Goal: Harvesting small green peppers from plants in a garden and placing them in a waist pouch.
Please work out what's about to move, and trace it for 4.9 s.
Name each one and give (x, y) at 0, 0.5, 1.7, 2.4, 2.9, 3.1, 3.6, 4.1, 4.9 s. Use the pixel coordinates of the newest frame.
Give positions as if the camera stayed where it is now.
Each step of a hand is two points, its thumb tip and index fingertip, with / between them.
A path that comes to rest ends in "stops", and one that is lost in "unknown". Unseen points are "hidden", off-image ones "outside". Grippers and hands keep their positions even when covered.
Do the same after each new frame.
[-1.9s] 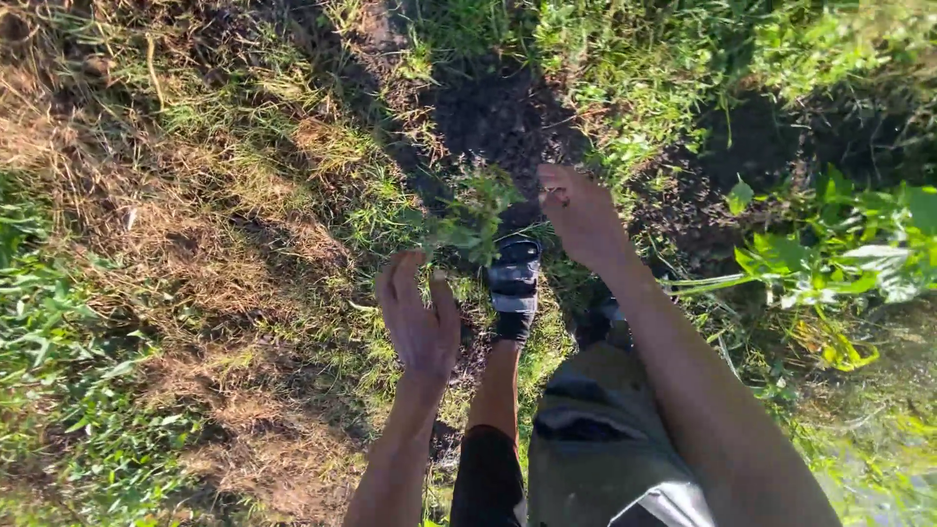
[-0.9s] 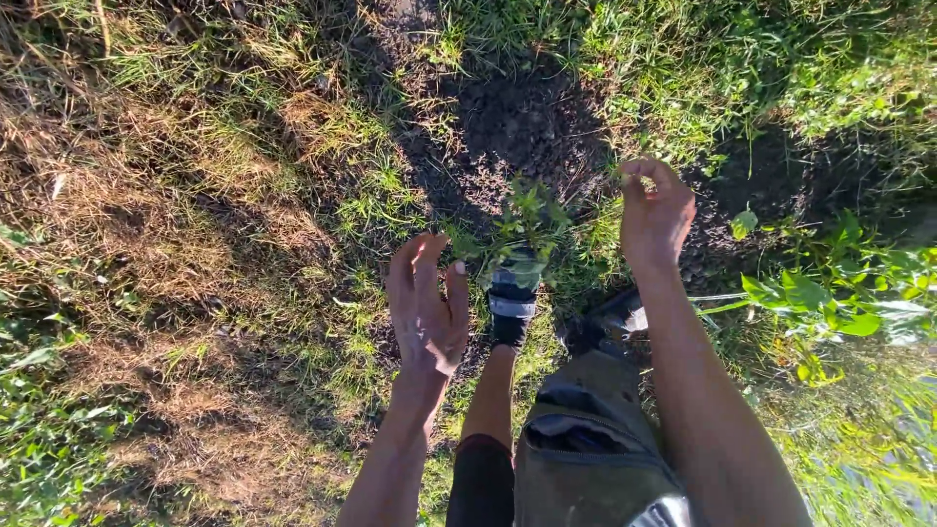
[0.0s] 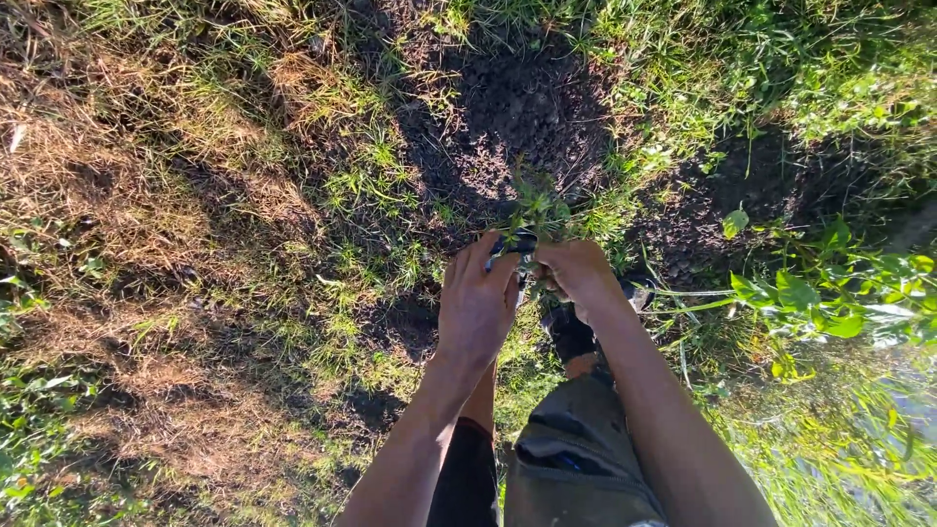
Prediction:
left hand: (511, 278)/(512, 254) (527, 263)/(523, 249) (464, 238)/(466, 224) (480, 248)/(466, 212) (492, 252)/(468, 219) (505, 256)/(475, 211) (516, 262)/(490, 217) (385, 237)/(325, 217) (523, 163)/(512, 152)
right hand: (536, 256)/(540, 268) (549, 287)/(549, 300) (597, 258)/(592, 243) (549, 280)/(552, 245) (561, 281)/(561, 253) (567, 279)/(564, 252) (586, 286)/(581, 261) (597, 299)/(588, 277) (626, 280)/(621, 261)

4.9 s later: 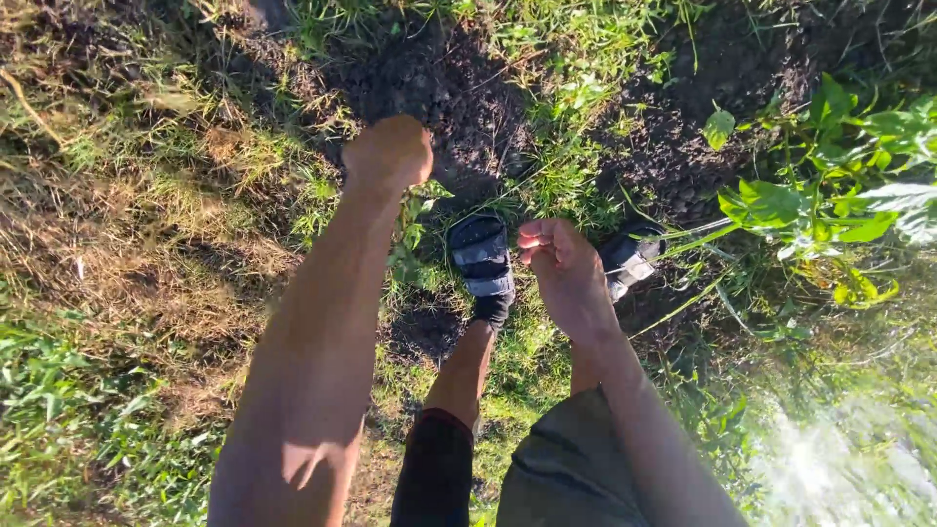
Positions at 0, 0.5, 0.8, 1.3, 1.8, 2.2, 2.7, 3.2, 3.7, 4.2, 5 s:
left hand: (413, 162)/(405, 153) (402, 169)/(390, 156) (398, 160)/(378, 166) (323, 98)/(293, 93) (433, 180)/(401, 169) (427, 173)/(407, 142) (563, 315)/(535, 274) (604, 449)/(569, 399) (636, 416)/(613, 378) (606, 410)/(573, 374) (624, 458)/(589, 410)
right hand: (537, 254)/(526, 234) (544, 263)/(530, 245) (548, 264)/(533, 245) (543, 274)/(532, 250) (564, 276)/(556, 257) (595, 289)/(585, 270) (672, 327)/(662, 308) (756, 403)/(742, 372) (758, 290)/(775, 223) (893, 272)/(917, 196) (805, 322)/(790, 279)

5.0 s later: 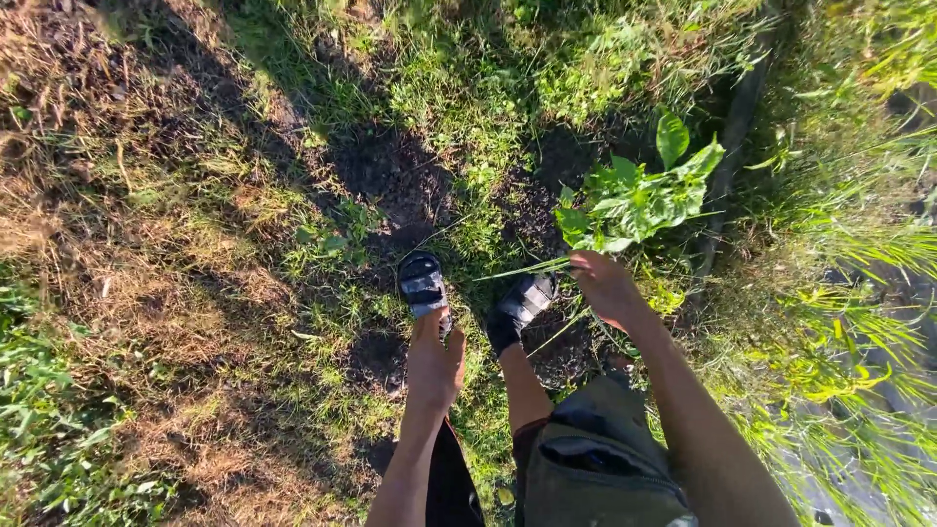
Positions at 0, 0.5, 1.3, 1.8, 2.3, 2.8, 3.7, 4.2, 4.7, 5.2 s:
left hand: (459, 328)/(445, 306) (460, 255)/(446, 228) (440, 261)/(431, 236) (424, 264)/(415, 243) (373, 194)/(370, 194) (346, 192)/(332, 184) outside outside (236, 359)/(137, 232) outside
right hand: (578, 272)/(574, 252) (539, 198)/(532, 183) (607, 190)/(612, 189) (596, 189)/(602, 184) (474, 217)/(479, 212) (490, 236)/(498, 222) (422, 526)/(435, 435) outside/(751, 504) (668, 288)/(654, 209) unknown

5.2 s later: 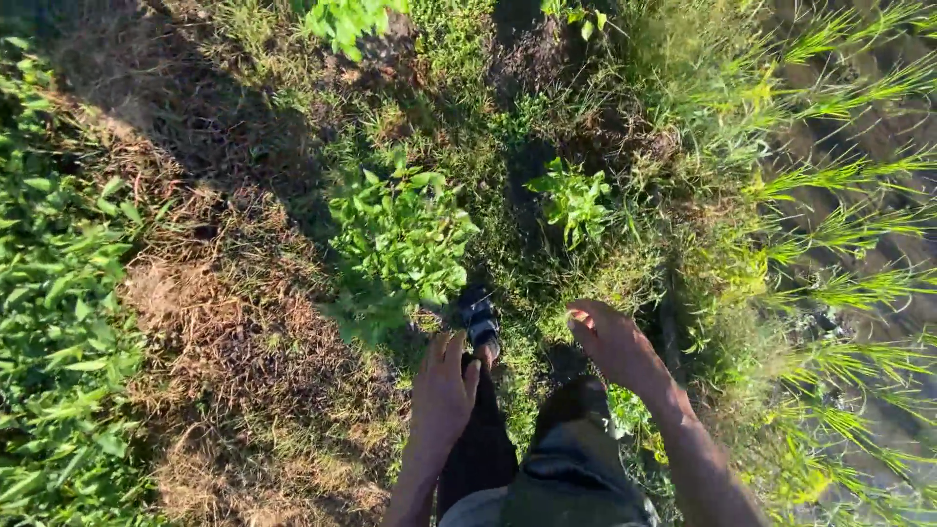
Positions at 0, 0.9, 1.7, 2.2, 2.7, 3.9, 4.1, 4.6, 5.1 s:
yellow-green pepper leaf: hidden hidden (559, 279) (558, 263) (546, 259) hidden hidden hidden hidden
green pepper leaf: hidden hidden hidden hidden hidden (568, 194) (568, 201) (636, 164) hidden
left hand: (475, 363)/(459, 332) (513, 228)/(507, 211) (556, 216)/(567, 202) (556, 216)/(556, 215) (530, 278)/(513, 258) (548, 201)/(550, 185) (547, 206)/(549, 190) (556, 209)/(555, 189) (592, 205)/(597, 193)
right hand: (573, 324)/(570, 302) (568, 228)/(574, 230) (570, 256)/(568, 262) (568, 241)/(569, 248) (574, 266)/(590, 261) (566, 200)/(568, 185) (562, 202)/(562, 199) (643, 203)/(649, 203) (614, 208)/(613, 207)

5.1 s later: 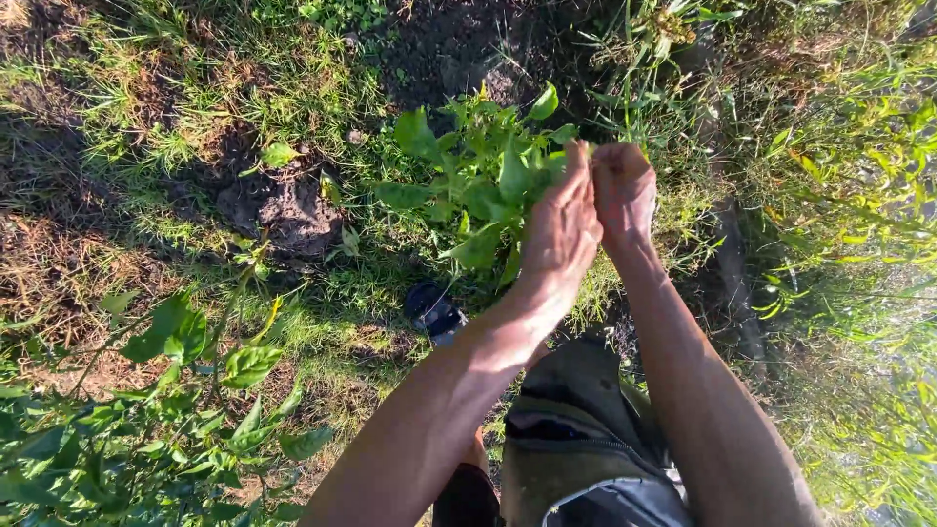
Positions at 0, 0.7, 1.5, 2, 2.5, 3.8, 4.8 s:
left hand: (541, 204)/(549, 164) (421, 186)/(462, 136) (423, 217)/(445, 163) (423, 217)/(440, 166) (428, 215)/(442, 165) (436, 217)/(456, 170) (440, 315)/(430, 282)
right hand: (601, 163)/(597, 159) (475, 164)/(481, 153) (499, 87)/(486, 75) (509, 84)/(510, 80) (475, 132)/(476, 110) (720, 125)/(724, 110) (548, 222)/(542, 214)

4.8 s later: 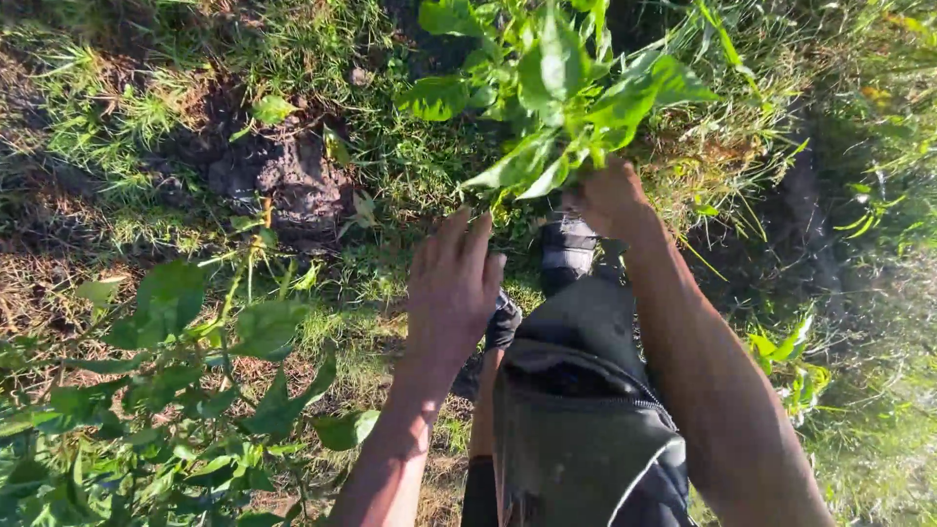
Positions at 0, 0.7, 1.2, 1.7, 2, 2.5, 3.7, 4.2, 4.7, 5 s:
yellow pepper leaf: (306, 277) (306, 277) (306, 277) (306, 277) (306, 277) (306, 277) (282, 310) (298, 317) (313, 323) (329, 331)
round green pepper leaf: (268, 326) (268, 326) (268, 326) (268, 326) (268, 326) (268, 326) (268, 326) (268, 326) (113, 364) (164, 341)
left hand: (493, 253)/(477, 212) (461, 260)/(441, 216) (441, 302)/(412, 252) (383, 299)/(346, 249) (352, 292)/(305, 244) (441, 311)/(407, 260) (185, 462)/(134, 439) (188, 477)/(152, 447) (204, 474)/(161, 441) (207, 476)/(169, 443)
right hand: (598, 146)/(590, 138) (616, 118)/(588, 114) (563, 240)/(562, 196) (545, 91)/outside (615, 26)/outside (560, 99)/(533, 56) (230, 361)/(215, 349) (220, 359)/(225, 351) (148, 377)/(181, 357) (188, 351)/(213, 355)

